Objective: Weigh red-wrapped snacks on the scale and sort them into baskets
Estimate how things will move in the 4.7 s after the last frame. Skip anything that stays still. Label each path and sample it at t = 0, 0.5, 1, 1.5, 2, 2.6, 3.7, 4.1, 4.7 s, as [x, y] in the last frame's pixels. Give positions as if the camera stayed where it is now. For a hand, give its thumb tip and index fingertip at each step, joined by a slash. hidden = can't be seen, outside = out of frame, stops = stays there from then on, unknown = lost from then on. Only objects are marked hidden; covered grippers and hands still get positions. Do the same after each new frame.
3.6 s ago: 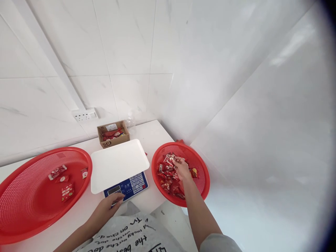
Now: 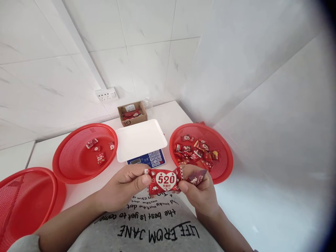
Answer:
red 520 heart snack packet: [165, 180] [166, 173] [162, 180] [152, 170] [148, 178] [154, 186] [130, 130] stops
dark red snack packet: [197, 177] [199, 175] [174, 170] [170, 169] [167, 173] [181, 173] [150, 176] [145, 166] [136, 144]
left hand: [152, 176]/[153, 193] [143, 174]/[146, 171] [150, 179]/[154, 155] [149, 169]/[153, 172] [144, 167]/[136, 178] [138, 178]/[139, 192] [153, 165]/[158, 170] [146, 155]/[148, 160] [134, 148]/[135, 148]
right hand: [176, 182]/[182, 187] [177, 177]/[182, 185] [158, 183]/[154, 168] [153, 173]/[155, 173] [149, 180]/[154, 179] [165, 190]/[164, 176] [143, 174]/[145, 182] [147, 169]/[151, 176] [182, 151]/[179, 150]

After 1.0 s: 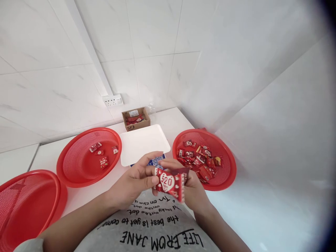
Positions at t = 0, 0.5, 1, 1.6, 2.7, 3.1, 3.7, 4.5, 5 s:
red 520 heart snack packet: [169, 183] [158, 172] [155, 181] [162, 188] [135, 134] [135, 134] [135, 134] [146, 135] [146, 138]
dark red snack packet: [181, 172] [177, 172] [174, 175] [189, 174] [155, 179] [149, 170] [140, 148] stops
left hand: [160, 178]/[163, 156] [159, 169]/[162, 173] [154, 167]/[145, 179] [151, 176]/[150, 191] [159, 168]/[163, 173] [151, 158]/[153, 163] [139, 152]/[139, 152] [148, 144]/[147, 138] [144, 157]/[145, 152]
right hand: [168, 182]/[163, 169] [162, 174]/[163, 174] [158, 181]/[162, 180] [175, 189]/[173, 177] [149, 177]/[150, 185] [152, 173]/[155, 180] [185, 156]/[183, 155] [195, 148]/[200, 144] [184, 159]/[184, 155]

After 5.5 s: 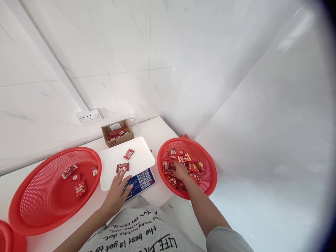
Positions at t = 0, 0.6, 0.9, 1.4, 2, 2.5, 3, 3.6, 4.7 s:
dark red snack packet with round white label: hidden hidden hidden [149, 184] [137, 199] [127, 185] [134, 160] stops
dark red snack packet: hidden hidden hidden [155, 195] [158, 214] [147, 198] [144, 194] [138, 198] [141, 207]
left hand: [130, 185]/[132, 177] [130, 190]/[132, 181] [132, 189]/[134, 181] [147, 186]/[147, 192] [140, 185]/[136, 194] [132, 177]/[131, 181] [139, 182]/[140, 188] [139, 188]/[140, 193] [143, 192]/[140, 202]
right hand: [172, 170]/[172, 162] [175, 166]/[173, 165] [184, 163]/[180, 162] [152, 174]/[149, 176] [144, 194]/[151, 198] [145, 187]/[145, 185] [147, 192]/[147, 182] [139, 196]/[140, 194] [139, 200]/[142, 208]

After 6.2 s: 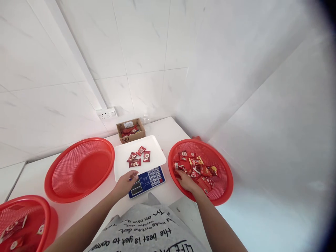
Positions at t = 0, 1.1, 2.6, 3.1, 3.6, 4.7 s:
dark red snack packet: [135, 163] [139, 188] [140, 192] [140, 192] [140, 193] [140, 196]
red and yellow snack packet: [213, 170] [213, 170] [213, 170] [216, 170] [205, 176] [204, 175]
left hand: [139, 175]/[139, 173] [141, 180]/[144, 180] [144, 184]/[144, 185] [143, 183]/[143, 185] [144, 185]/[144, 185] [145, 188]/[143, 189]

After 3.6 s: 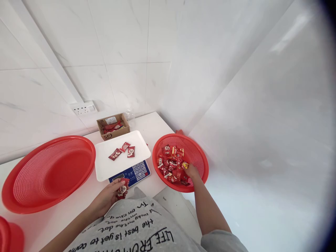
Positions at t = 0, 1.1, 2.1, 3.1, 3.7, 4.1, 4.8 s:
red and yellow snack packet: [185, 165] [185, 165] [129, 186] [127, 183] [120, 185] [124, 187] [124, 187]
left hand: [127, 181]/[128, 181] [128, 183]/[127, 185] [134, 180]/[137, 180] [129, 177]/[132, 177] [123, 179]/[125, 175] [127, 181]/[129, 180] [126, 181]/[129, 181]
right hand: [184, 166]/[188, 164] [185, 165]/[187, 162] [133, 186]/[133, 177] [131, 187]/[131, 173] [166, 170]/[162, 169] [166, 176]/[164, 167] [170, 171]/[170, 162]

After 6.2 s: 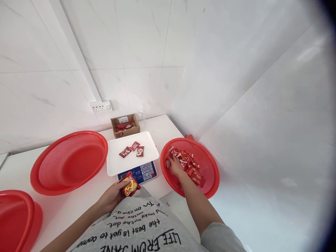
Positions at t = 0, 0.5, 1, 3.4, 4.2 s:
left hand: [132, 180]/[135, 181] [133, 179]/[136, 179] [132, 179]/[135, 180] [129, 176]/[131, 175] [130, 175]/[132, 175]
right hand: [172, 167]/[169, 157] [174, 174]/[172, 169] [169, 169]/[165, 161] [184, 161]/[187, 156] [177, 168]/[175, 169]

